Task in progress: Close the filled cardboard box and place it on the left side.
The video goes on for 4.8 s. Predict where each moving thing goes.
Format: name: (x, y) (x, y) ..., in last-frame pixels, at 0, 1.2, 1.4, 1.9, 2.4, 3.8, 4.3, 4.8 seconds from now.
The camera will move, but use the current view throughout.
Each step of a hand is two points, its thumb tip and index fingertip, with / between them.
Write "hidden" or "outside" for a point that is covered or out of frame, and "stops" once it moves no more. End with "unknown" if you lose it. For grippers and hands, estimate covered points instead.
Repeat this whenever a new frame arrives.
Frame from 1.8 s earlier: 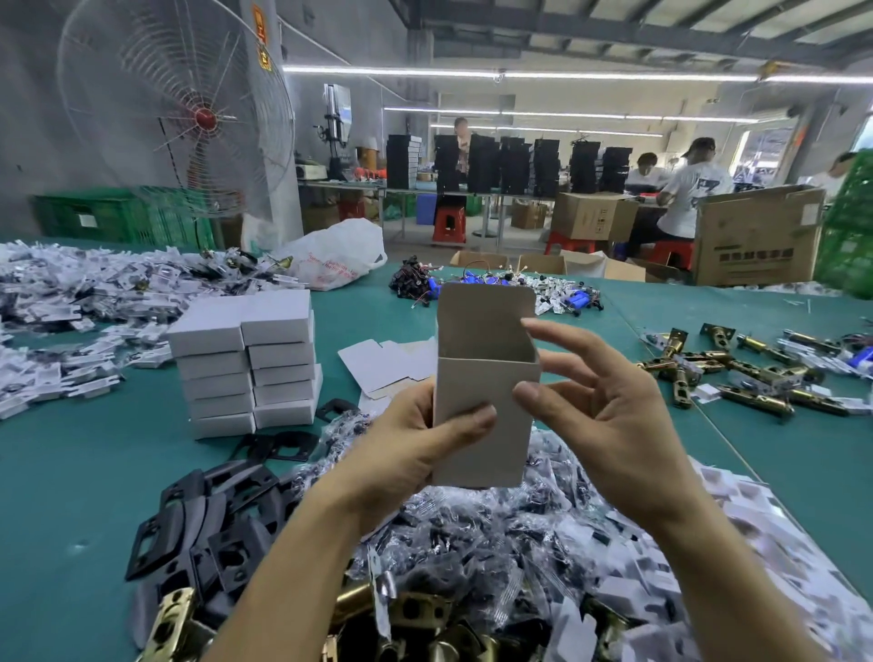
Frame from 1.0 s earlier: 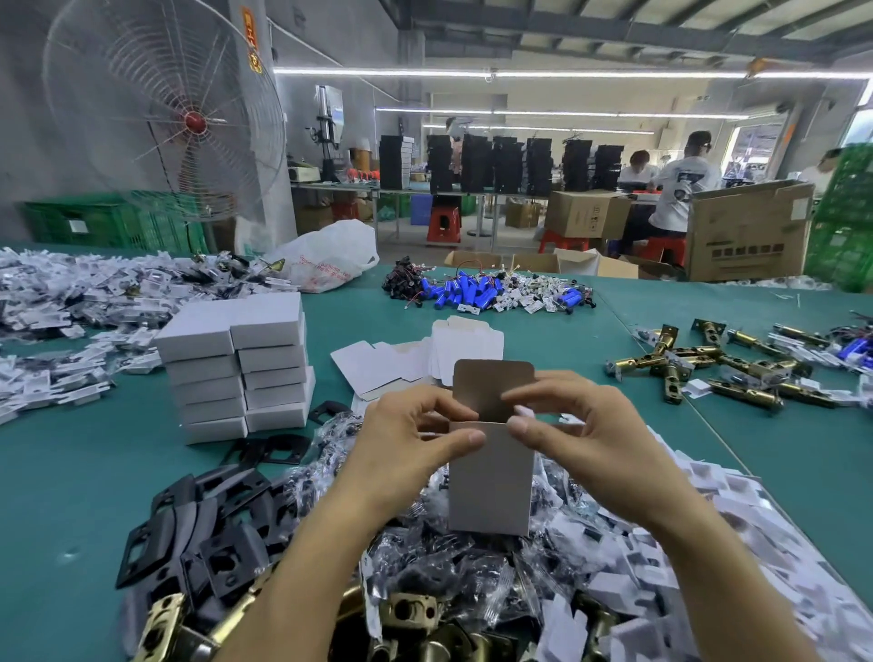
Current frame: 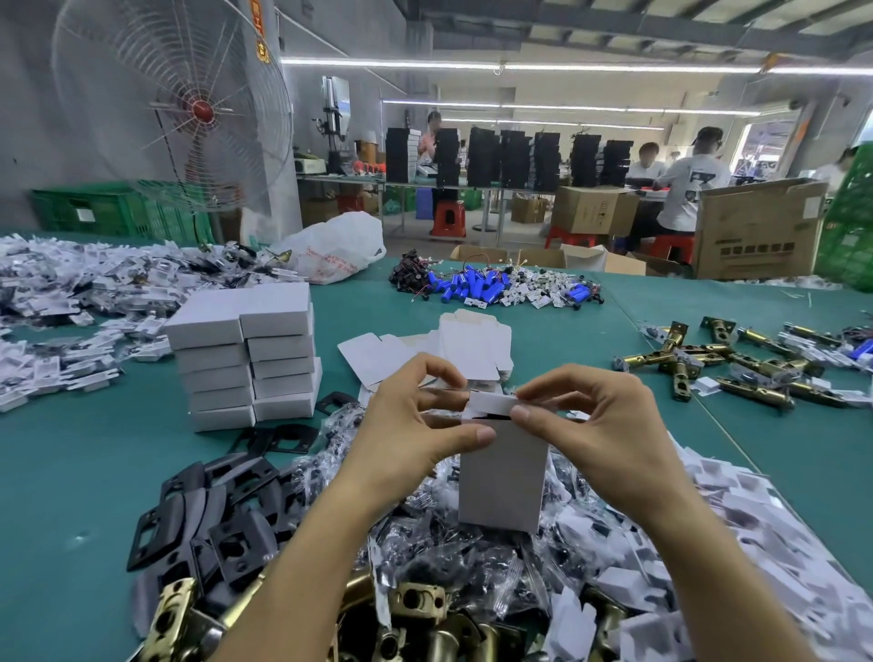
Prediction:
white cardboard box: (502, 464) (496, 440) (504, 362) (465, 400) (368, 311) (206, 292) stops
left hand: (494, 438)/(466, 391) (485, 393)/(479, 361) (472, 365)/(458, 351) (433, 374)/(420, 391) (328, 305)/(324, 321) (249, 297)/(152, 287) (404, 353)/(402, 342) (432, 393)/(405, 374)
right hand: (513, 412)/(517, 403) (529, 411)/(517, 379) (551, 367)/(556, 331) (505, 393)/(509, 363) (494, 400)/(496, 373) (472, 433)/(459, 419) (476, 434)/(467, 424) (482, 454)/(476, 442)

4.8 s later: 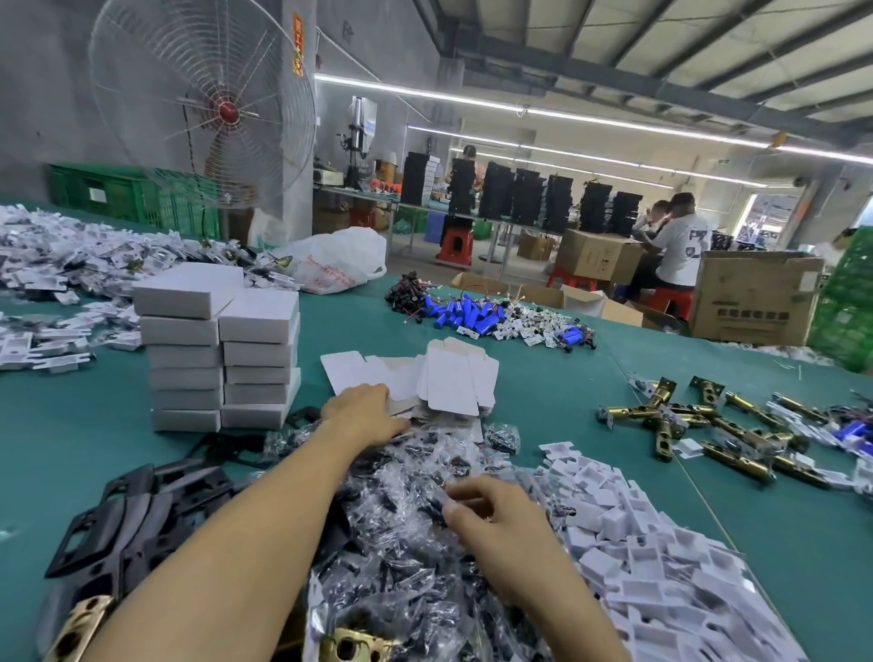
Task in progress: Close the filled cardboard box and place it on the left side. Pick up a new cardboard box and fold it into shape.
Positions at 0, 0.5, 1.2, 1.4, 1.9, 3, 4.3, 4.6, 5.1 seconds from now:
white cardboard box: (457, 378) (468, 375) (549, 434) (533, 436) (512, 485) (392, 479) (386, 546) (399, 531) (371, 556)
left hand: (409, 420)/(384, 397) (450, 405)/(477, 368) (488, 357)/(474, 376) (454, 390)/(455, 417) (471, 428)/(463, 453) (473, 430)/(375, 343) (477, 489)/(447, 343) (478, 485)/(446, 362) (469, 474)/(440, 369)
right hand: (447, 494)/(443, 480) (450, 492)/(444, 494) (502, 438)/(510, 456) (498, 426)/(519, 413) (497, 429)/(499, 410) (467, 503)/(436, 406) (457, 414)/(475, 404) (474, 408)/(489, 404) (461, 413)/(457, 412)

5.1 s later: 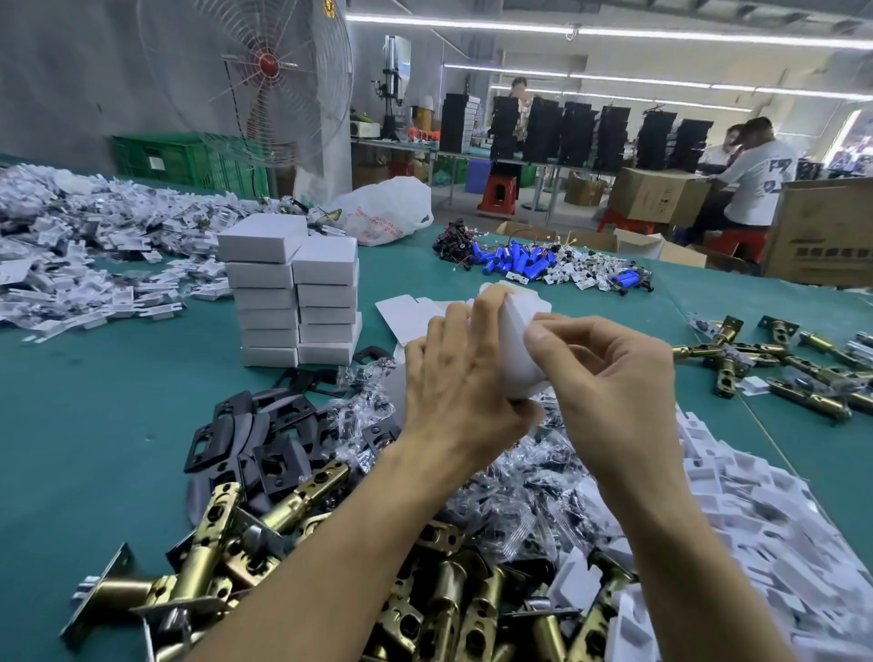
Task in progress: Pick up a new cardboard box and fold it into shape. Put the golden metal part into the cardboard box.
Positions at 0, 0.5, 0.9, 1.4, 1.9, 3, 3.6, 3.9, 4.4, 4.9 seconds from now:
white cardboard box: (516, 347) (488, 339) (547, 308) (436, 299) (374, 255) (516, 369) (533, 415) (536, 405) (485, 333) (435, 283)
golden metal latch: hidden hidden hidden (399, 524) (395, 515) (657, 303) (653, 300) hidden hidden hidden
left hand: (530, 394)/(503, 296) (538, 356)/(501, 303) (574, 344)/(505, 271) (474, 272)/(486, 304) (467, 291)/(373, 274) (534, 439)/(530, 345) (565, 464)/(584, 349) (559, 467)/(589, 384) (520, 360)/(559, 310) (476, 305)/(473, 280)
right hand: (527, 331)/(524, 328) (487, 356)/(484, 312) (566, 326)/(610, 260) (489, 385)/(486, 342) (381, 545)/(385, 456) (612, 308)/(633, 301) (577, 318)/(655, 248) (586, 314)/(589, 331) (602, 323)/(587, 330) (654, 442)/(627, 422)

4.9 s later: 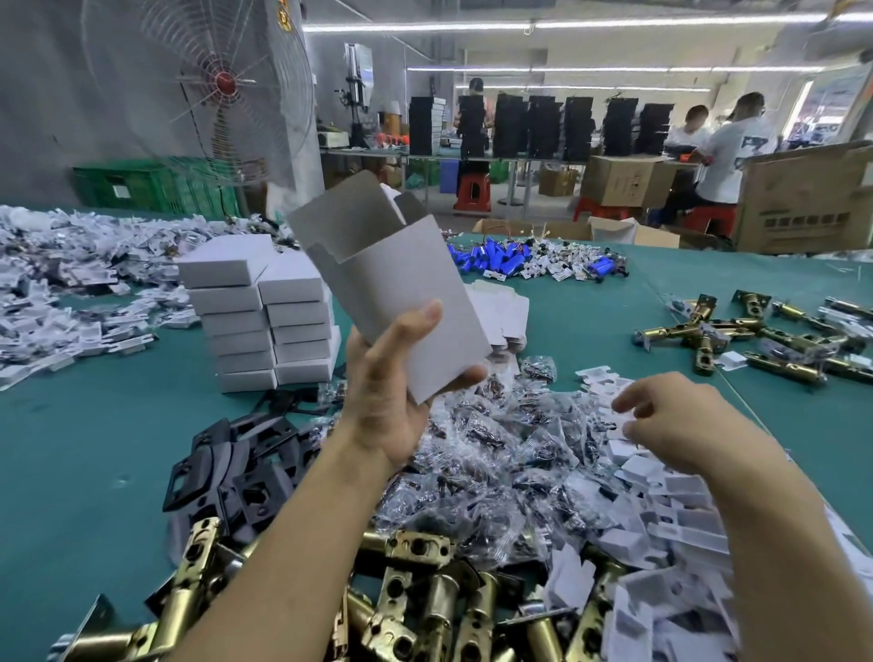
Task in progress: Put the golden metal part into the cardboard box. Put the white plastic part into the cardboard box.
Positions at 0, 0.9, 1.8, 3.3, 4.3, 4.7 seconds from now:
white cardboard box: (398, 293) (522, 350) (514, 329) (523, 334) (497, 311) (501, 313)
white plastic part: hidden (640, 284) hidden (570, 304) (534, 277) (544, 270)
left hand: (439, 313)/(439, 286) (536, 381)/(522, 348) (544, 390)/(532, 354) (543, 384)/(528, 369) (521, 359)/(510, 320) (529, 363)/(517, 331)
right hand: (636, 429)/(609, 412) (629, 286)/(661, 215) unknown

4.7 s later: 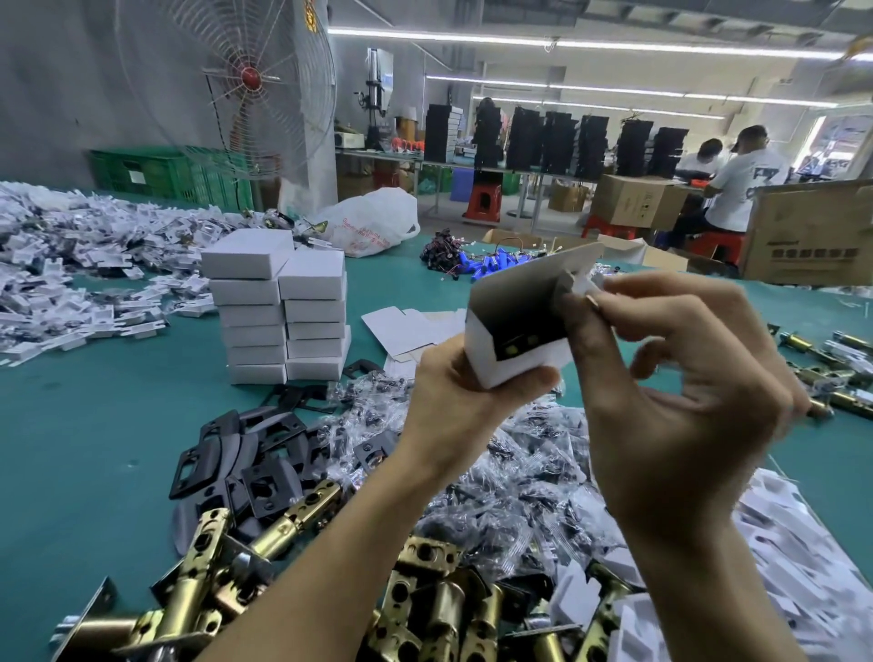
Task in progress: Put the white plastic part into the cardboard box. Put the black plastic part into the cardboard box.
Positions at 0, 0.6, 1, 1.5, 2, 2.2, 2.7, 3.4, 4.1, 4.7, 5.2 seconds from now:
white cardboard box: (525, 325) (534, 345) (506, 326) (391, 277) (434, 282) (493, 317) (492, 323) (546, 388) (531, 367) (537, 382) (544, 388)
black plastic plate: (378, 449) (378, 449) (378, 449) (446, 433) (512, 418) (570, 439) (541, 471) (607, 334) (539, 354) (560, 379) hidden
left hand: (550, 377)/(539, 344) (538, 390)/(524, 370) (525, 374)/(502, 355) (425, 303)/(399, 309) (467, 321)/(440, 310) (511, 365)/(493, 339) (511, 372)/(497, 340) (536, 446)/(548, 403) (555, 429)/(555, 396) (557, 442)/(549, 414) (548, 435)/(553, 398)
right hand: (590, 294)/(596, 306) (578, 334)/(570, 351) (602, 311)/(610, 326) (383, 457)/(379, 428) (501, 417)/(509, 401) (557, 413)/(569, 399) (538, 490)/(533, 485) (615, 326)/(618, 312) (540, 348)/(531, 335) (561, 381)/(532, 373) (574, 378)/(541, 375)

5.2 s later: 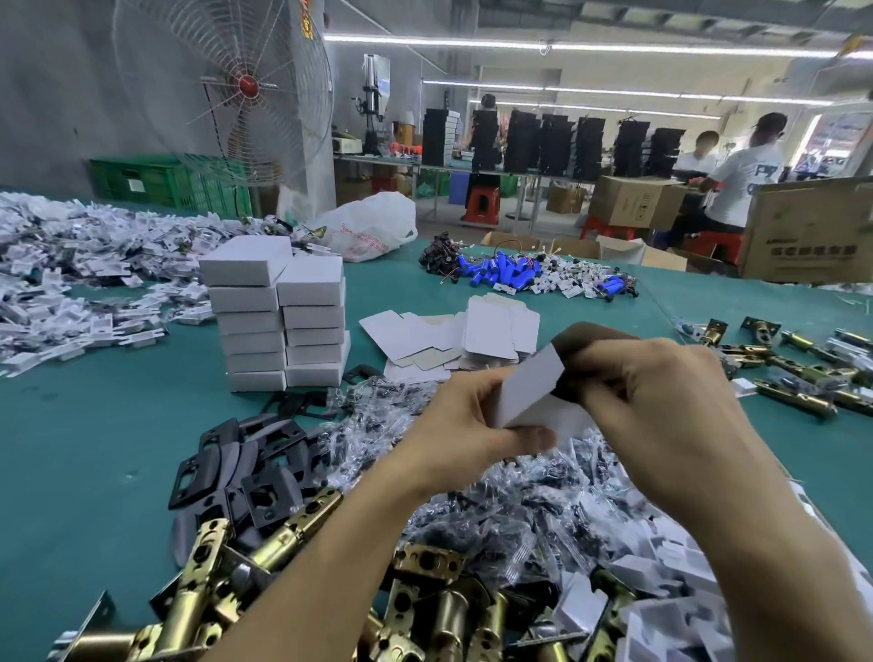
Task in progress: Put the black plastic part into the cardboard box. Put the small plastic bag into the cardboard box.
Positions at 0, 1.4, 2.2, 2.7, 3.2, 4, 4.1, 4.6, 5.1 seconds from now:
white cardboard box: (546, 392) (533, 380) (533, 381) (529, 369) (519, 423) (513, 448) (511, 449) (509, 450) (510, 458)
left hand: (551, 440)/(554, 402) (547, 431)/(538, 388) (554, 434)/(547, 392) (542, 408)/(541, 372) (542, 419)/(501, 338) (519, 427)/(494, 410) (517, 424)/(488, 405) (529, 409)/(503, 375) (520, 416)/(507, 404)
right hand: (575, 381)/(542, 379) (590, 346)/(584, 330) (566, 357)/(543, 341) (570, 358)/(581, 299) (540, 402)/(527, 381) (546, 387)/(535, 391) (543, 397)/(535, 390) (528, 404)/(524, 392) (529, 434)/(522, 407)

